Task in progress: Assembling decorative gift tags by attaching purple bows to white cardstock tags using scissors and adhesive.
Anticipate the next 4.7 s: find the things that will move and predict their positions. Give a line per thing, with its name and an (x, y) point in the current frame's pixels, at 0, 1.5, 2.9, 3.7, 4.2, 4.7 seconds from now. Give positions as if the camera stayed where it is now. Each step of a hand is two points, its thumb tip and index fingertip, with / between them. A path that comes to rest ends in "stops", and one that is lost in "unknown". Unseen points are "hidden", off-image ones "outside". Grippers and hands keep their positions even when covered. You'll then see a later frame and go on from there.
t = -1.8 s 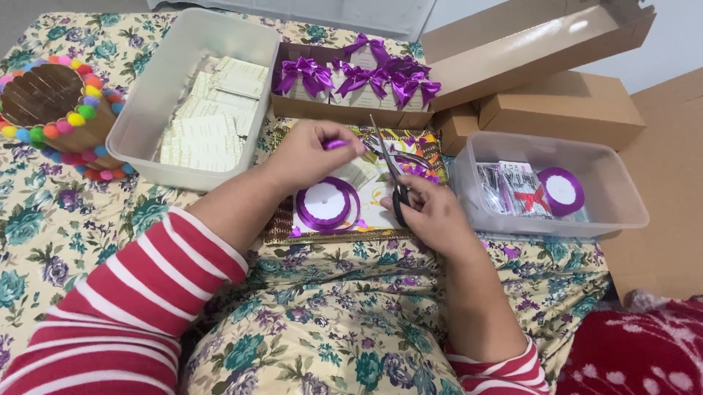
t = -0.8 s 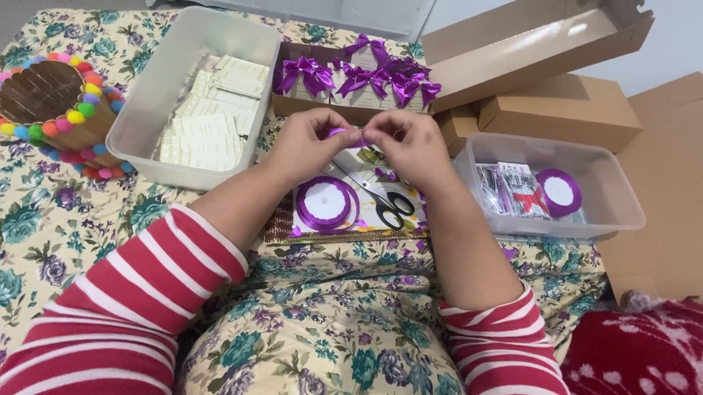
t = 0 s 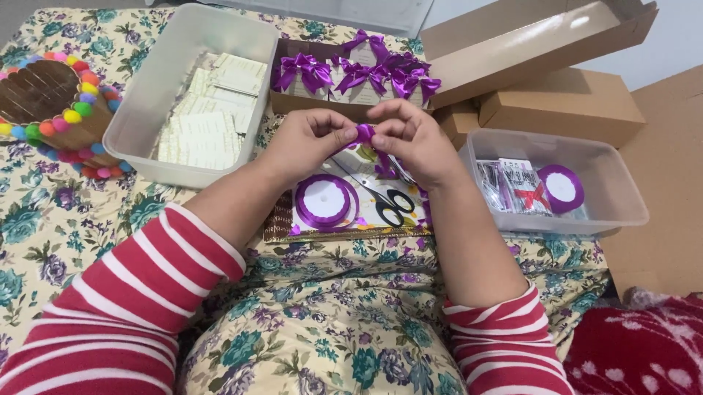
left hand: (356, 134)/(357, 133) (355, 136)/(353, 132) (353, 142)/(343, 113) (354, 147)/(352, 112) (355, 149)/(350, 128) (354, 150)/(352, 138)
right hand: (369, 141)/(372, 112) (372, 140)/(373, 129) (368, 145)/(370, 111) (365, 141)/(362, 122) (363, 138)/(361, 123) (364, 148)/(367, 114)

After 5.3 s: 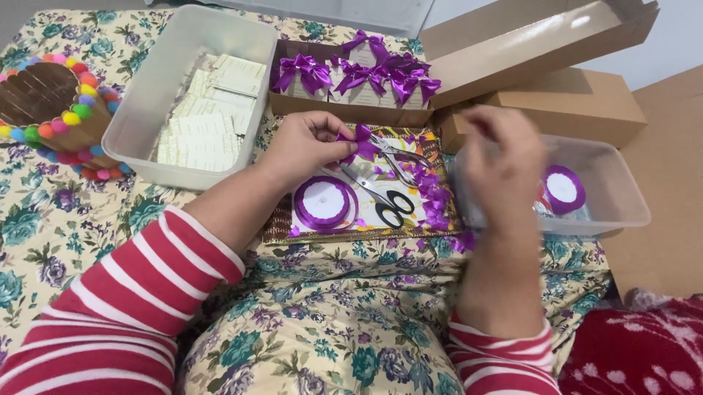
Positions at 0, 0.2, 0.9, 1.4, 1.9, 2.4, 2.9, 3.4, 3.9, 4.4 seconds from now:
purple satin ribbon piece: (361, 143) (364, 143) (363, 142) (366, 144) (367, 145) (371, 149) (370, 151) (366, 152) (364, 164) (353, 157)
silver twist tie: hidden hidden (488, 154) (505, 151) (507, 143) (430, 137) (360, 132) (357, 136) hidden hidden
left hand: (352, 151)/(352, 139) (354, 148)/(354, 143) (354, 148)/(353, 142) (355, 149)/(356, 143) (355, 150)/(356, 144) (356, 157)/(359, 143) (355, 157)/(357, 143) (355, 157)/(357, 144) (354, 170)/(357, 158) (355, 157)/(353, 147)
right hand: (471, 127)/(463, 117) (491, 181)/(497, 167) (502, 169)/(507, 166) (513, 170)/(509, 162) (514, 158)/(518, 147) (392, 167)/(391, 154) (376, 165)/(378, 147) (365, 168)/(377, 151) (364, 147)/(360, 141) (360, 163)/(357, 158)

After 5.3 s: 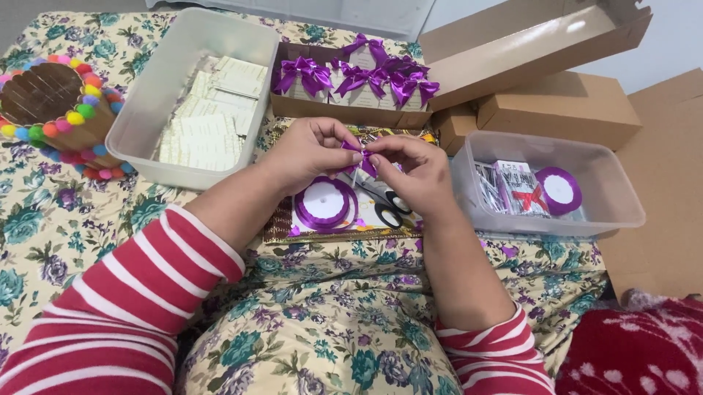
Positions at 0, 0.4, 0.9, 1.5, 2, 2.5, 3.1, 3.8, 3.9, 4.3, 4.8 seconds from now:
right hand: (373, 161)/(373, 150) (374, 155)/(375, 135) (362, 172)/(376, 132) (364, 164)/(380, 129) (361, 170)/(378, 129) (368, 163)/(374, 145) (375, 152)/(388, 130) (361, 164)/(369, 138) (363, 166)/(368, 138) (363, 170)/(368, 144) (368, 159)/(369, 149)

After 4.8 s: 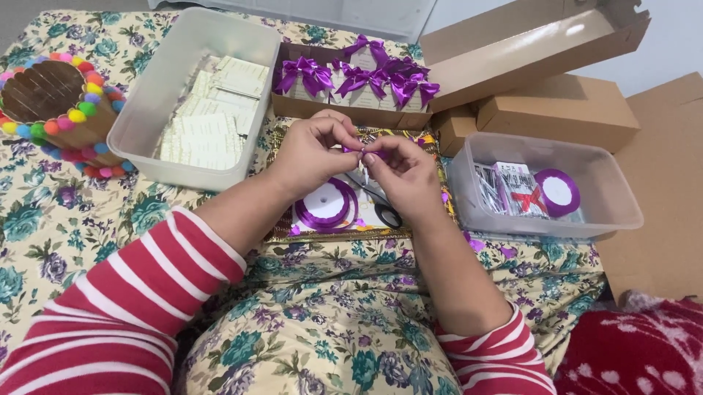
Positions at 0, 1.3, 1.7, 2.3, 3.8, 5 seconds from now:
purple satin ribbon piece: (360, 151) (368, 162) (366, 167) (380, 161) (371, 160) (374, 149)
left hand: (357, 159)/(356, 146) (356, 158)/(358, 156) (353, 162)/(355, 164) (361, 158)/(368, 154) (355, 163)/(357, 167) (355, 157)/(362, 157)
right hand: (369, 160)/(369, 150) (364, 167)/(366, 158) (361, 172)/(364, 166) (374, 165)/(376, 159) (375, 168)/(373, 150) (367, 174)/(381, 137)

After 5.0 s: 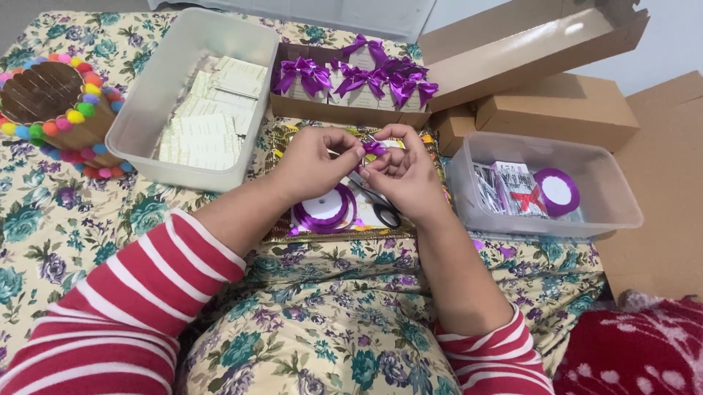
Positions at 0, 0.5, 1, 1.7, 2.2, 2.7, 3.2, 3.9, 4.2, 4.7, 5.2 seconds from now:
purple satin ribbon piece: (372, 148) (370, 169) (377, 162) (367, 151) (371, 154) (375, 153) (379, 150) (375, 154) (377, 152) (374, 150) (372, 156)
left hand: (354, 156)/(361, 157) (361, 175)/(359, 178) (360, 170)/(363, 172) (355, 156)/(360, 159) (356, 147)/(363, 156) (356, 160)/(362, 154) (364, 163)/(365, 155) (361, 159)/(369, 152) (361, 155)/(366, 147) (357, 160)/(359, 162) (354, 162)/(358, 164)
right hand: (366, 173)/(380, 136) (376, 162)/(375, 160) (404, 136)/(383, 143) (370, 164)/(376, 156) (371, 163)/(375, 156) (371, 160)/(376, 153) (371, 159)/(375, 157) (373, 163)/(373, 156) (371, 161)/(371, 156) (363, 169)/(376, 144) (365, 164)/(372, 147)

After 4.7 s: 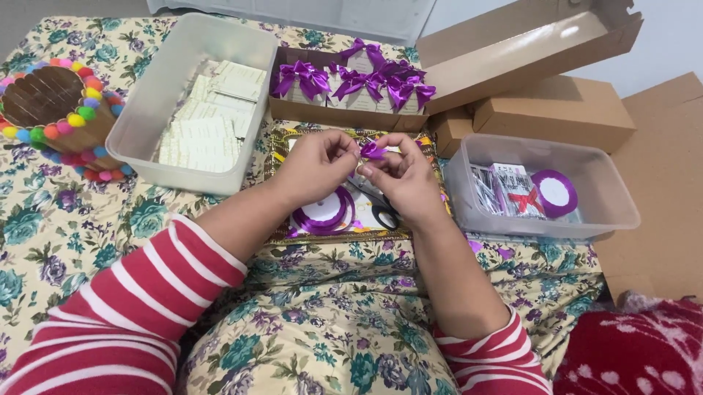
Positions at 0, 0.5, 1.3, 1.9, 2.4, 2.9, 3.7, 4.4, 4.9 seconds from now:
purple satin ribbon piece: (371, 151) (370, 157) (364, 160) (367, 161) (365, 164) (370, 159) (364, 147) (357, 157) (367, 164)
right hand: (361, 170)/(373, 146) (362, 166)/(369, 148) (373, 161)/(375, 149) (368, 162)/(373, 154) (371, 163)/(373, 155) (380, 152)/(378, 142) (373, 160)/(369, 143) (365, 157)/(364, 157) (367, 171)/(374, 146)

